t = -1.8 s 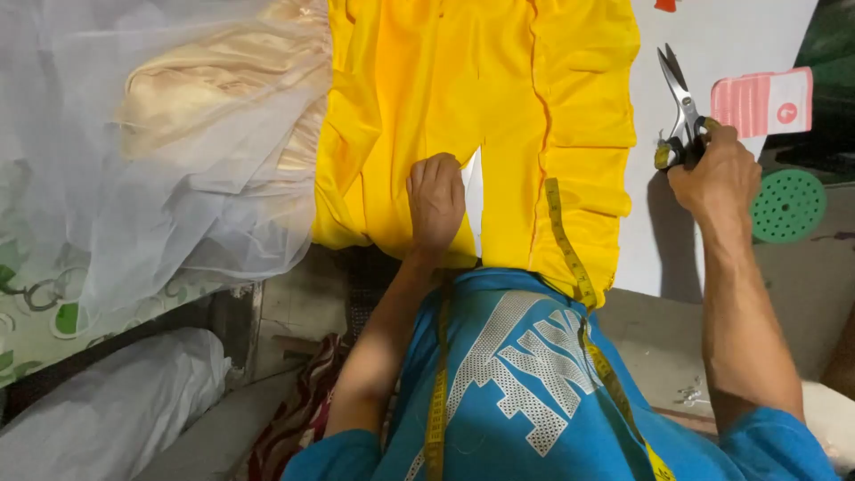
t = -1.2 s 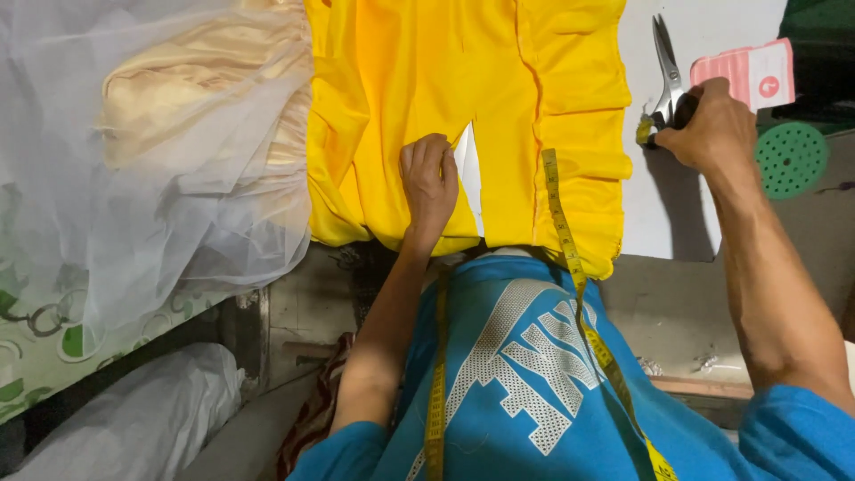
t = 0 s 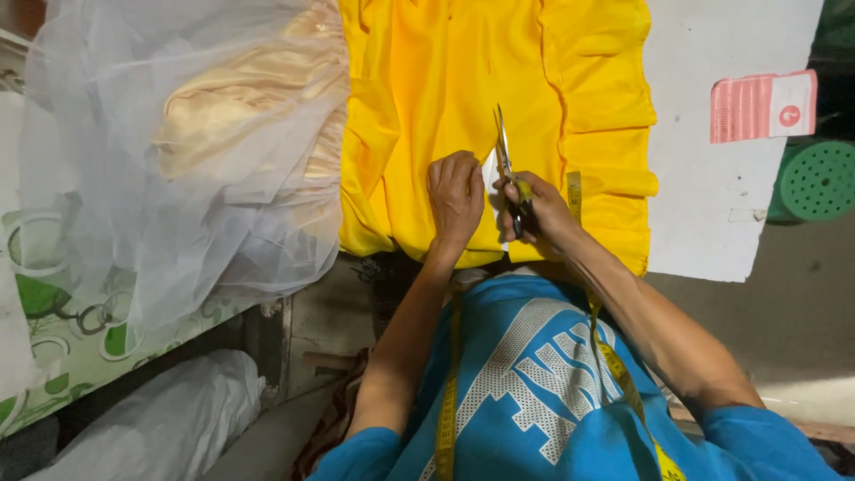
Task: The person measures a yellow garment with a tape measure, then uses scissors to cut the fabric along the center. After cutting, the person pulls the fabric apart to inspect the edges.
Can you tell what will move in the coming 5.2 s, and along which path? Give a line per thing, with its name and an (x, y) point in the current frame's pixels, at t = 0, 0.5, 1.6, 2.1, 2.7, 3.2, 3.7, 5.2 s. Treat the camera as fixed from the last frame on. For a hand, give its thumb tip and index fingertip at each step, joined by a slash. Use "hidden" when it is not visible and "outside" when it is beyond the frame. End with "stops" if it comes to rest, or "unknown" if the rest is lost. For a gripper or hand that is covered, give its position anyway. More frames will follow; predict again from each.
scissors with yellow-wrapped black handles: (509, 178) (504, 161) (527, 138) (711, 135) stops
yellow ruffled garment: (494, 123) (489, 114) (489, 103) (499, 108) (509, 107) (510, 112) (488, 78) (503, 96)
left hand: (477, 164)/(481, 166) (474, 164)/(478, 165) (464, 160)/(470, 157) (414, 144)/(415, 145) (457, 239)/(448, 242) (507, 90)/(493, 52) (396, 121)/(387, 83) (521, 137)/(510, 90)
right hand: (505, 182)/(497, 187) (491, 182)/(488, 171) (523, 166)/(520, 149) (705, 178)/(711, 165) (656, 299)/(674, 291) (511, 5)/outside outside (572, 117)/(588, 68)

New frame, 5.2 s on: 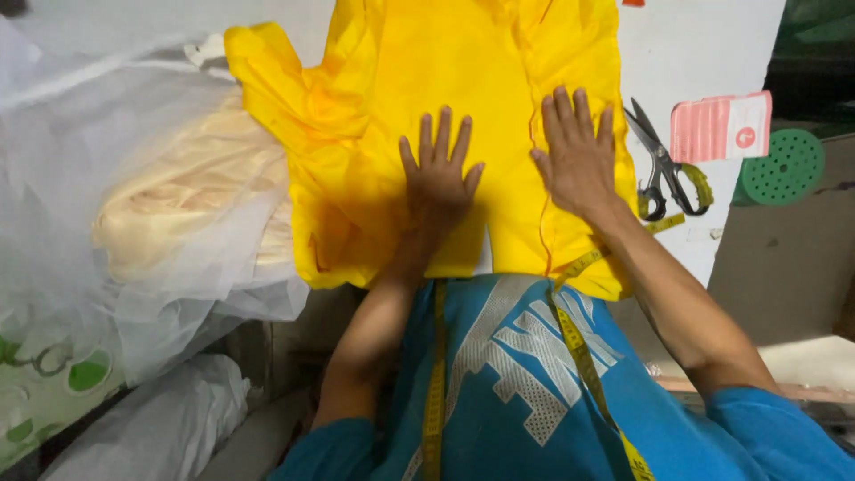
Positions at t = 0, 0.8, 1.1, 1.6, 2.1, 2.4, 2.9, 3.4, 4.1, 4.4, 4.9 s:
yellow tape measure: (561, 281) (561, 281) (561, 281) (579, 288) (648, 278) (632, 298) (646, 212) (621, 195) (613, 193) stops
left hand: (483, 164)/(468, 119) (515, 172)/(521, 133) (457, 118)/(454, 75) (482, 138)/(470, 96) (566, 300)/(577, 288) (558, 274)/(565, 267) (498, 156)/(498, 158) (487, 144)/(486, 151) (481, 140)/(471, 149) (482, 142)/(471, 149) (487, 146)/(490, 146)
right hand: (532, 148)/(547, 96) (572, 185)/(583, 162) (550, 205)/(561, 161) (547, 331)/(567, 336) (688, 310)/(679, 302) (553, 288)/(547, 267) (567, 171)/(567, 163) (565, 123)/(570, 136) (557, 128)/(565, 141) stops

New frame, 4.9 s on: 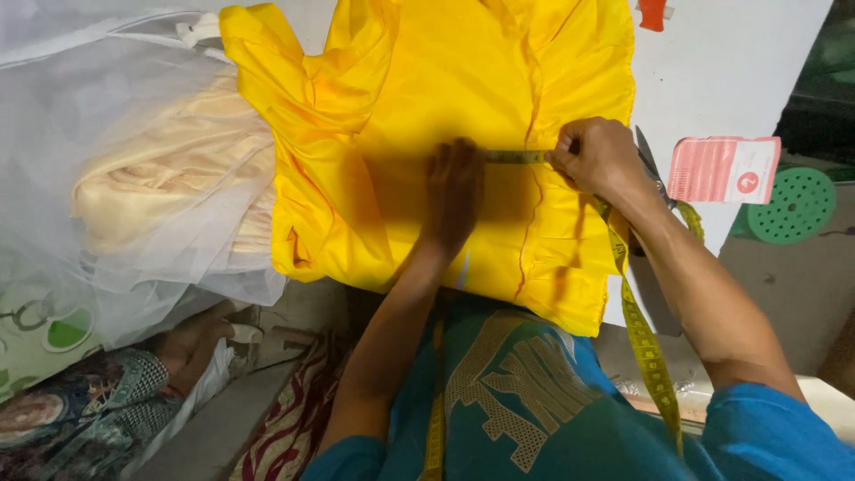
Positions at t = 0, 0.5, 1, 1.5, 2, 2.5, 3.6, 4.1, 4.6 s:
yellow ruffled garment: (452, 147) (452, 147) (452, 147) (452, 147) (452, 147) (452, 147) (435, 142) stops
yellow tape measure: (608, 216) (571, 227) (577, 226) (567, 241) (566, 235) (594, 237) (570, 159) (577, 160) (584, 164)
orange tailor's chalk: (652, 13) outside (533, 106) (519, 107) (504, 108) hidden hidden hidden (597, 116)
left hand: (481, 160)/(483, 161) (480, 198)/(484, 163) (485, 199)/(485, 168) (484, 201)/(482, 177) (484, 199)/(482, 169) (448, 151)/(477, 140) (397, 88)/(369, 44) (479, 106)/(466, 59) (497, 120)/(504, 81)
right hand: (555, 153)/(561, 162) (660, 1)/outside (547, 90)/(536, 91) (466, 137)/(468, 133) (506, 91)/(505, 86) (552, 189)/(560, 182) (553, 95)/(567, 102) (559, 108)/(576, 116) (579, 73)/(587, 98)

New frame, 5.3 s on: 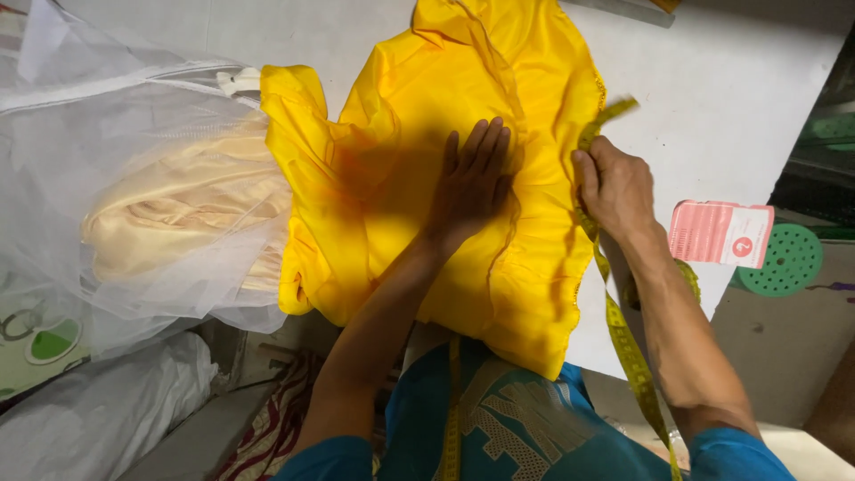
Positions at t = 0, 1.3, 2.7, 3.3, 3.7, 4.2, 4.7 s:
yellow tape measure: (590, 230) (580, 247) (565, 279) (594, 223) (624, 231) (572, 233) (563, 217)
orange tailor's chalk: hidden hidden hidden hidden (630, 198) (610, 216) (560, 181)
left hand: (508, 173)/(511, 131) (514, 141)/(502, 136) (501, 138)/(496, 145) (497, 148)/(494, 148) (503, 170)/(518, 148) (496, 168)/(528, 149) (488, 185)/(499, 147)
right hand: (580, 152)/(587, 170) (565, 173)/(575, 186) (512, 213)/(509, 214) (600, 161)/(607, 181) (632, 153)/(621, 154) (591, 164)/(585, 169) (535, 155)/(544, 172)

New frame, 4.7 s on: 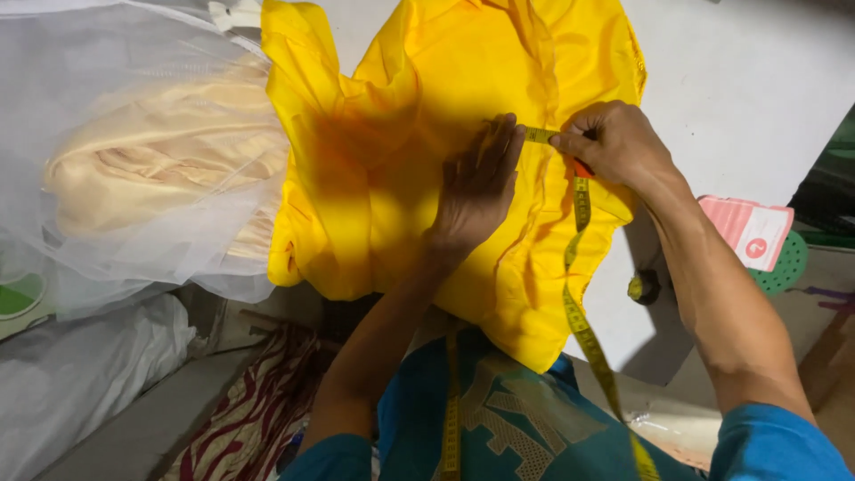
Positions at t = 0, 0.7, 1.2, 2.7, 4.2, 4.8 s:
yellow ruffled garment: (454, 160) (454, 160) (454, 160) (454, 160) (466, 184) (464, 178)
yellow tape measure: (583, 207) (592, 202) (597, 201) (567, 211) (649, 181) (645, 151)
orange tailor's chalk: (583, 168) (575, 163) (575, 168) (525, 89) (651, 123) (656, 115)
left hand: (505, 166)/(524, 125) (504, 164)/(506, 127) (505, 171)/(505, 133) (501, 180)/(500, 143) (537, 132)/(539, 98) (512, 82)/(503, 38)
right hand: (558, 137)/(566, 157) (554, 136)/(560, 150) (557, 143)/(567, 145) (541, 77)/(537, 77) (657, 99)/(670, 141) (652, 50)/(643, 77)

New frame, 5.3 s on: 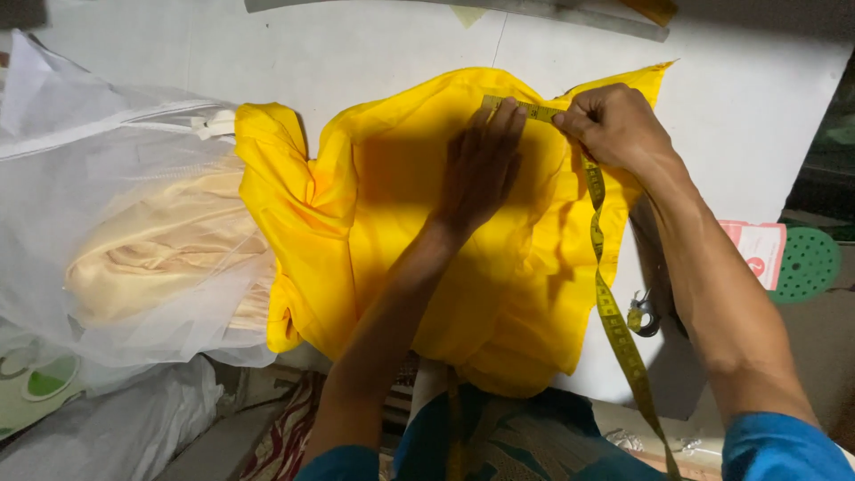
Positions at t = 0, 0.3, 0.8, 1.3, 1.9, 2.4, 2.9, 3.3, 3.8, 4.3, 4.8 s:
scissors with yellow-wrapped black handles: (647, 301) (647, 301) (647, 301) (647, 301) (647, 301) (647, 301) (647, 301) (647, 301) (658, 274) (663, 269) (688, 334)
yellow tape measure: (596, 190) (607, 188) (604, 183) (581, 189) (586, 193) (580, 209) (571, 219) (590, 349) outside stops
orange tailor's chalk: hidden hidden hidden (607, 128) (506, 85) (491, 90) (584, 70) (667, 53) hidden hidden hidden
left hand: (515, 153)/(523, 111) (514, 148)/(513, 108) (514, 149)/(513, 110) (513, 151)/(509, 109) (510, 153)/(507, 111) (508, 148)/(497, 136) (506, 154)/(504, 115) (611, 301)/(626, 257) (514, 336)/(533, 323) (414, 268)/(426, 245) (432, 244)/(434, 211)
right hand: (557, 116)/(595, 139) (577, 118)/(586, 139) (577, 114)/(589, 134) (594, 59)/(613, 101) (510, 89)/(499, 65) (510, 73)/(502, 71) (521, 51)/(503, 43) (695, 54)/(689, 38) (659, 288)/(667, 276) (656, 322)/(672, 313) (654, 353)/(689, 341)

